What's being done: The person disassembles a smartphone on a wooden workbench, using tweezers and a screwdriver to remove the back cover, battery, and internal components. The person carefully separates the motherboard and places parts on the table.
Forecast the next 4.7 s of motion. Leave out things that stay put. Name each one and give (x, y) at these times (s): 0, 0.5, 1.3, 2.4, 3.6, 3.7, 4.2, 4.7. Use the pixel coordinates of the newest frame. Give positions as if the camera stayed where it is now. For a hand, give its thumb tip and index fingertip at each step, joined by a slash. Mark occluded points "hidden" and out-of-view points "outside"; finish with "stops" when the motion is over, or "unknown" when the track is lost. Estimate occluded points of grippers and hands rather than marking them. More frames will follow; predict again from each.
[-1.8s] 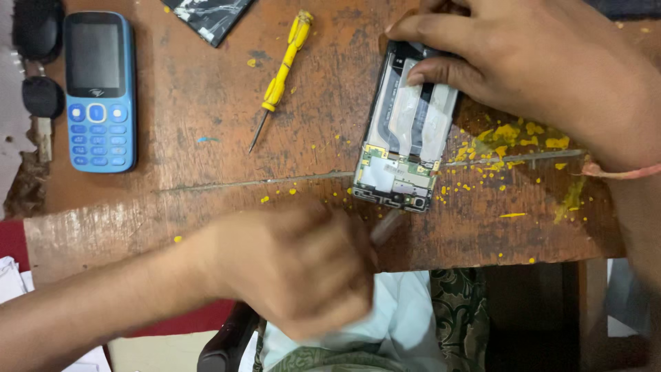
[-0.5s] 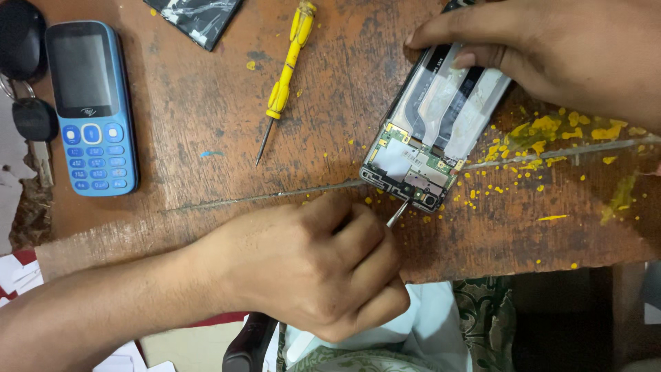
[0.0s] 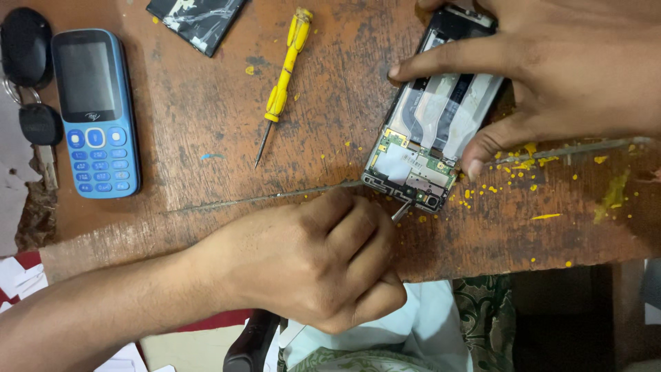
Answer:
opened smartphone with exposed circuit board: (438, 111) (435, 106) (438, 102) (409, 156) (396, 176) stops
metal tweezers: (399, 215) (395, 213) (380, 210) (328, 184) (319, 206) (319, 208) (328, 207) (333, 211)
left hand: (375, 264)/(349, 262) (382, 272)/(353, 256) (363, 266)/(332, 266) (365, 157)/(351, 131) (355, 171)/(333, 160) (355, 171)/(331, 163) (343, 176)/(336, 166) (351, 187)/(333, 179)
right hand: (477, 165)/(405, 74) (470, 163)/(406, 77) (467, 168)/(415, 55) (466, 128)/(484, 52) (426, 164)/(434, 75) (431, 162)/(438, 75) (434, 163)/(442, 76) (433, 165)/(437, 74)

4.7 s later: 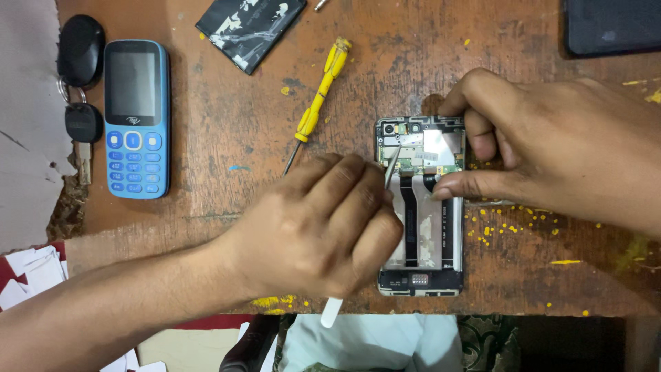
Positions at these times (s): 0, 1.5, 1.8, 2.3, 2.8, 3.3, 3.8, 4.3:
opened smartphone with exposed circuit board: (420, 206) (445, 187) (446, 188) (446, 187) (445, 192) (454, 195) stops
metal tweezers: (364, 236) (336, 230) (337, 230) (341, 228) (316, 296) (307, 289) (316, 299) (304, 296)
left hand: (382, 215)/(367, 206) (363, 197)/(342, 188) (360, 198)/(352, 183) (366, 196)/(356, 183) (377, 206)/(337, 205) (368, 207)/(336, 203) (376, 205)/(330, 215) (366, 199)/(324, 211)
right hand: (454, 198)/(463, 114) (459, 171)/(450, 84) (458, 171)/(448, 83) (462, 172)/(444, 85) (464, 171)/(442, 82) (458, 193)/(429, 98) (447, 205)/(446, 101) (445, 202)/(444, 95)

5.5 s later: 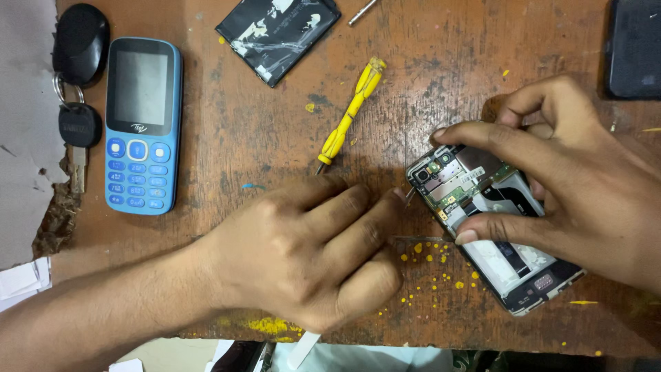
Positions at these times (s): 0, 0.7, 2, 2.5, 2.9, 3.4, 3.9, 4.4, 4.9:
opened smartphone with exposed circuit board: (493, 219) (497, 221) (495, 218) (496, 218) (495, 215) (493, 213) (489, 208) (495, 212) (490, 200)
metal tweezers: (307, 346) (300, 320) (314, 348) (309, 349) (305, 346) (308, 346) (325, 347) (305, 343) (354, 273)
left hand: (379, 251)/(347, 256) (375, 249)/(359, 223) (375, 256)/(347, 250) (378, 261)/(350, 255) (373, 255)/(347, 251) (379, 266)/(342, 251) (389, 273)/(350, 260) (379, 258)/(348, 255) (386, 259)/(342, 245)
right hand: (467, 238)/(450, 136) (468, 237)/(453, 138) (478, 234)/(446, 146) (475, 234)/(448, 145) (476, 235)/(448, 144) (478, 237)/(438, 147) (474, 231)/(435, 142) (477, 238)/(435, 137) (463, 233)/(489, 128)

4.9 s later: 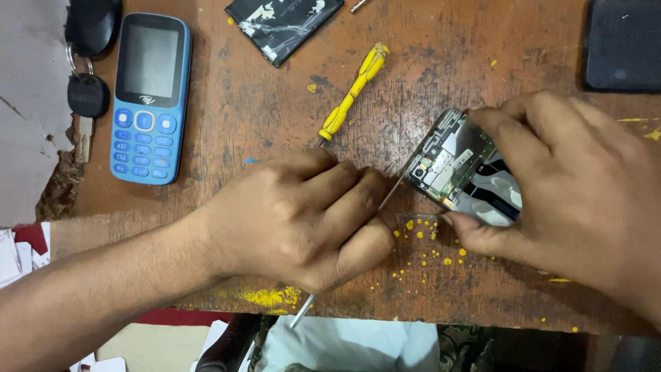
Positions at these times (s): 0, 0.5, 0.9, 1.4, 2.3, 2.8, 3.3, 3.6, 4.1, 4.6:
opened smartphone with exposed circuit board: (483, 186) (500, 179) (507, 178) (512, 181) (508, 190) (506, 191) (502, 189) (501, 188) (473, 159) (474, 151)
metal tweezers: (356, 243) (355, 245) (362, 258) (365, 218) (344, 229) (353, 237) (360, 239) (362, 240) (358, 252) (359, 244)
left hand: (387, 232)/(347, 215) (383, 213)/(352, 218) (397, 237)/(370, 234) (399, 235)/(408, 191) (399, 235)/(411, 195) (394, 246)/(407, 213) (408, 245)/(415, 215) (407, 244)/(413, 218) (399, 234)/(409, 208) (405, 224)/(391, 208)
right hand: (456, 218)/(485, 117) (476, 213)/(489, 129) (482, 216)/(493, 132) (504, 202)/(492, 132) (528, 201)/(490, 147) (530, 202)/(495, 148) (522, 205)/(492, 151) (520, 205)/(494, 149) (488, 188)/(486, 133) (479, 178)/(488, 121)

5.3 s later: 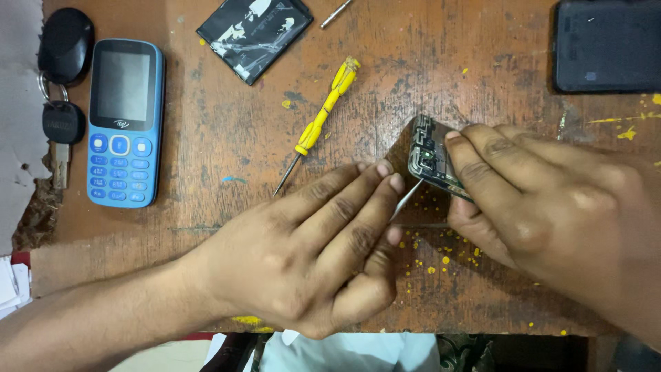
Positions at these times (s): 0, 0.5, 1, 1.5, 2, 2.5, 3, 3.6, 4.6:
opened smartphone with exposed circuit board: (444, 165) (421, 224) (418, 227) (416, 234) (425, 235) (444, 230) (463, 204) (459, 206) (457, 214)
metal tweezers: (403, 204) (322, 268) (325, 252) (339, 244) (357, 256) (342, 233) (337, 232) (349, 255) (348, 253)
left hand: (381, 239)/(348, 249) (367, 211)/(352, 224) (352, 262)/(389, 231) (350, 262)/(385, 225) (358, 268)/(382, 235) (375, 259)/(401, 215) (367, 250)/(403, 217) (375, 260)/(390, 239) (385, 260)/(390, 233)
right hand: (456, 195)/(460, 142) (441, 258)/(428, 191) (438, 254)/(431, 198) (437, 251)/(429, 203) (456, 257)/(437, 204) (470, 235)/(425, 190) (486, 258)/(418, 188) (487, 251)/(425, 194) (476, 261)/(425, 193)

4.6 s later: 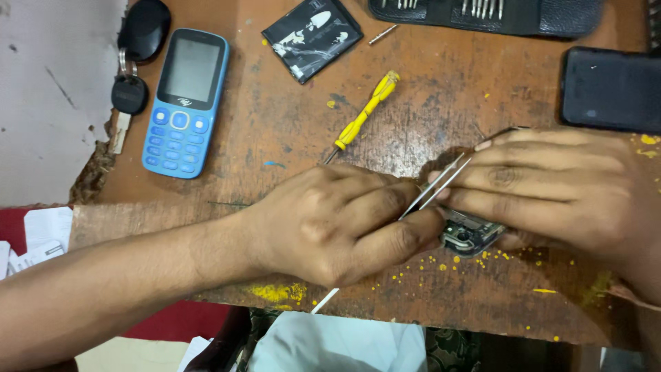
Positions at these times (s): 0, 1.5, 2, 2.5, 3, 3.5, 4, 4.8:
opened smartphone with exposed circuit board: (485, 207) (488, 210) (486, 204) (481, 215) (506, 203) (533, 171) (530, 174) (525, 174)
metal tweezers: (393, 229) (399, 226) (383, 222) (397, 224) (371, 238) (392, 293) stops
left hand: (424, 238)/(433, 213) (424, 236)/(433, 209) (408, 247)/(435, 217) (416, 234)/(430, 207) (436, 239)/(437, 196) (454, 284)/(455, 259) (452, 289)/(457, 258) (449, 282)/(447, 260)
right hand: (493, 254)/(453, 193) (487, 246)/(456, 202) (496, 251)/(461, 199) (494, 261)/(454, 217) (481, 219)/(492, 183) (495, 200)/(478, 178) (490, 203)/(475, 176) (487, 204)/(470, 177)

